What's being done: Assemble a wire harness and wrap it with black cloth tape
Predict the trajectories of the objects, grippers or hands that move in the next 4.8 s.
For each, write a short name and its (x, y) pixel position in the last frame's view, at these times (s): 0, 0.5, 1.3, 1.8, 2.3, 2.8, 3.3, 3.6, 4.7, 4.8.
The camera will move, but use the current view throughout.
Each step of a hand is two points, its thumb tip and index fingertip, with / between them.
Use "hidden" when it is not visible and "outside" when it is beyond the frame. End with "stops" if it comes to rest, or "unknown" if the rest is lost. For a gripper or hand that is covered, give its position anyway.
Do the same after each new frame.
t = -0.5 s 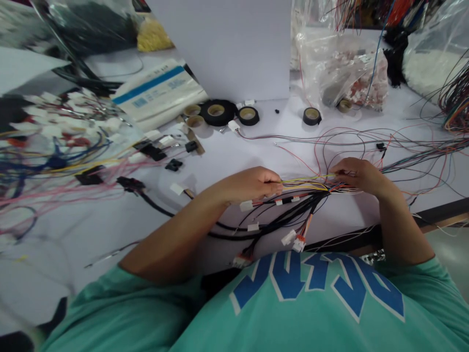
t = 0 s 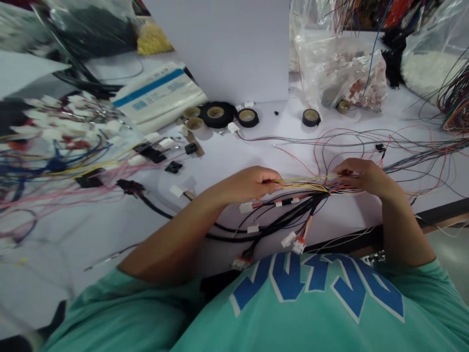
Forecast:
multicolored wire harness with connectors: (323, 192) (323, 192) (321, 192) (316, 198) (314, 196) (314, 197) (315, 197) (315, 197) (318, 195) (321, 192)
left hand: (281, 188)/(280, 196) (282, 184)/(283, 190) (289, 180)/(290, 184) (290, 190)/(299, 182) (298, 196)/(287, 182) (301, 199)/(292, 186) (297, 197)/(294, 190) (300, 197)/(297, 191) (293, 194)/(292, 192) (287, 189)/(286, 187)
right hand: (337, 179)/(334, 176) (336, 171)/(332, 169) (323, 188)/(324, 190) (308, 196)/(305, 196) (307, 183)/(304, 187) (308, 186)/(304, 193) (307, 190)/(304, 196) (302, 190)/(302, 197) (310, 185)/(307, 193) (323, 172)/(319, 181)

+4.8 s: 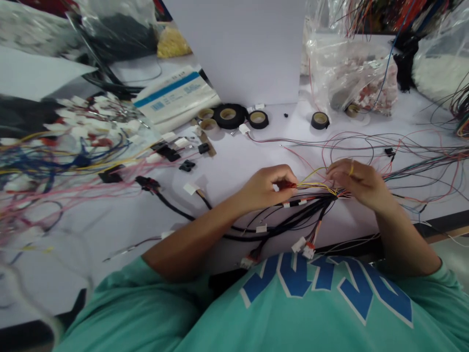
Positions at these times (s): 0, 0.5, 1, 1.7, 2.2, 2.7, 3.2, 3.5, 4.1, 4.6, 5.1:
left hand: (296, 191)/(295, 189) (294, 187)/(290, 184) (295, 184)/(295, 177) (317, 192)/(318, 197) (301, 184)/(297, 182) (304, 187)/(300, 184) (306, 183)/(300, 180) (309, 192)/(304, 186) (306, 197)/(306, 197) (303, 192)/(305, 195) (306, 191)/(311, 185)
right hand: (333, 176)/(328, 184) (339, 176)/(336, 176) (338, 176)/(341, 179) (323, 183)/(327, 180) (335, 173)/(328, 162) (324, 187)/(315, 184) (323, 188)/(318, 193) (322, 186)/(326, 195) (320, 191)/(319, 200) (317, 188)/(314, 194) (319, 186)/(314, 185)

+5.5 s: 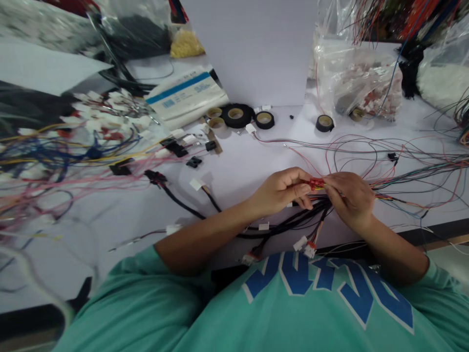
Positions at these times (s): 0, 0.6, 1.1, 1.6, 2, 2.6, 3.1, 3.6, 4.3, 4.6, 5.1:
multicolored wire harness with connectors: (329, 199) (328, 200) (328, 200) (328, 200) (328, 200) (328, 200) (328, 201) (329, 201) (340, 196) stops
left hand: (317, 189)/(311, 187) (317, 187)/(312, 179) (312, 178)/(307, 178) (312, 180)/(306, 181) (310, 185)/(311, 175) (309, 193)/(310, 183) (310, 194)/(309, 185) (310, 189)/(311, 177) (358, 174)/(351, 175) (355, 182)/(347, 188) (353, 183)/(341, 186)
right hand: (325, 185)/(319, 185) (318, 187)/(312, 188) (317, 189)/(308, 183) (309, 191)/(304, 178) (310, 190)/(309, 183) (313, 191)/(308, 182) (313, 192)/(311, 186) (316, 185)/(312, 184) (358, 163)/(345, 165) (361, 156)/(346, 162) (357, 163)/(344, 167)

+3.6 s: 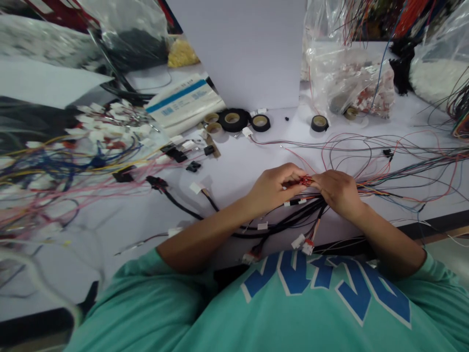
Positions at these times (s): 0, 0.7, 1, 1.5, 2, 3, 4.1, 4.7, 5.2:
multicolored wire harness with connectors: (325, 198) (336, 193) (334, 192) (335, 192) (334, 193) (331, 194) (331, 193) (330, 192) (327, 194)
small black cloth tape roll: (319, 123) (319, 123) (319, 123) (319, 123) (319, 123) (319, 123) (319, 123) (321, 122) (348, 177)
left hand: (306, 187)/(306, 176) (352, 171)/(345, 172) (350, 178)/(343, 184) (348, 179)/(337, 183) (346, 178)/(333, 189) (340, 180)/(334, 191) (346, 175)/(344, 181) (345, 177)/(345, 182) (336, 175)/(340, 178)
right hand: (311, 183)/(308, 183) (349, 159)/(339, 162) (353, 153)/(340, 159) (349, 159)/(337, 165) (347, 158)/(336, 163) (346, 146)/(340, 154) (345, 151)/(343, 158) (328, 128)/(323, 129) (354, 183)/(347, 168)

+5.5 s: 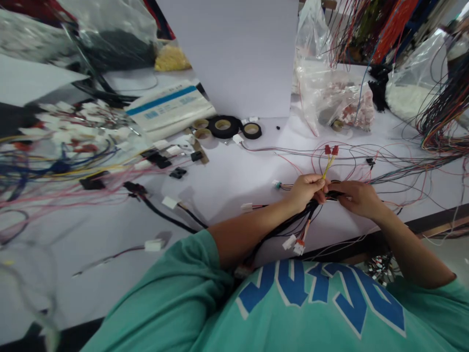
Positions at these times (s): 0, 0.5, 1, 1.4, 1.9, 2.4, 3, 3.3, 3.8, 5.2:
small black cloth tape roll: (335, 195) (336, 184) (338, 183) (338, 183) (340, 182) (337, 176) (322, 166) (342, 191) (342, 190) (345, 201)
left hand: (325, 182)/(329, 185) (325, 182)/(329, 177) (326, 184)/(324, 183) (325, 185)/(325, 184) (332, 181)/(327, 183) (334, 178)/(329, 184) (330, 184)/(327, 181) (333, 189)/(332, 186) (332, 190)/(328, 193) (334, 199)/(330, 199)
right hand: (341, 197)/(325, 190) (340, 181)/(336, 185) (329, 181)/(327, 181) (327, 180)/(322, 177) (329, 177)/(326, 169) (335, 183)/(331, 177) (330, 180)/(327, 181) (337, 174)/(337, 178) (339, 173)/(340, 179) (342, 182)/(354, 179)

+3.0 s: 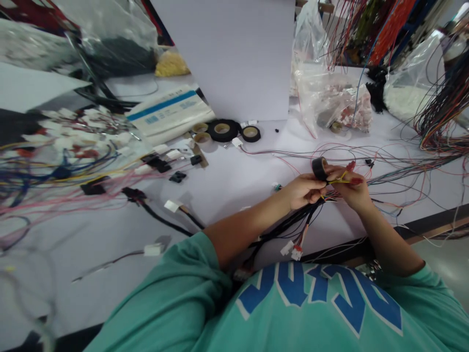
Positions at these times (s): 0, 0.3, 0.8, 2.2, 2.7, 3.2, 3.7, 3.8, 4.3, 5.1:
small black cloth tape roll: (320, 168) (340, 193) (339, 190) (342, 201) (341, 199) (330, 181) (322, 176) (322, 177) (341, 196) (333, 193)
left hand: (329, 185)/(325, 183) (332, 191)/(330, 187) (331, 191)/(326, 195) (333, 201)/(329, 201) (332, 198)/(328, 199) (327, 192)/(325, 192) (334, 189)/(325, 173) (334, 188)/(328, 178) (339, 195)/(334, 192) (327, 194)/(323, 196)
right hand: (329, 181)/(325, 182) (336, 176)/(335, 179) (337, 175)/(338, 181) (341, 183)/(352, 180) (349, 180)/(352, 174) (328, 187)/(329, 186) (335, 183)/(334, 189) (334, 184)/(334, 190) (338, 183)/(340, 188) (327, 182)/(327, 187)

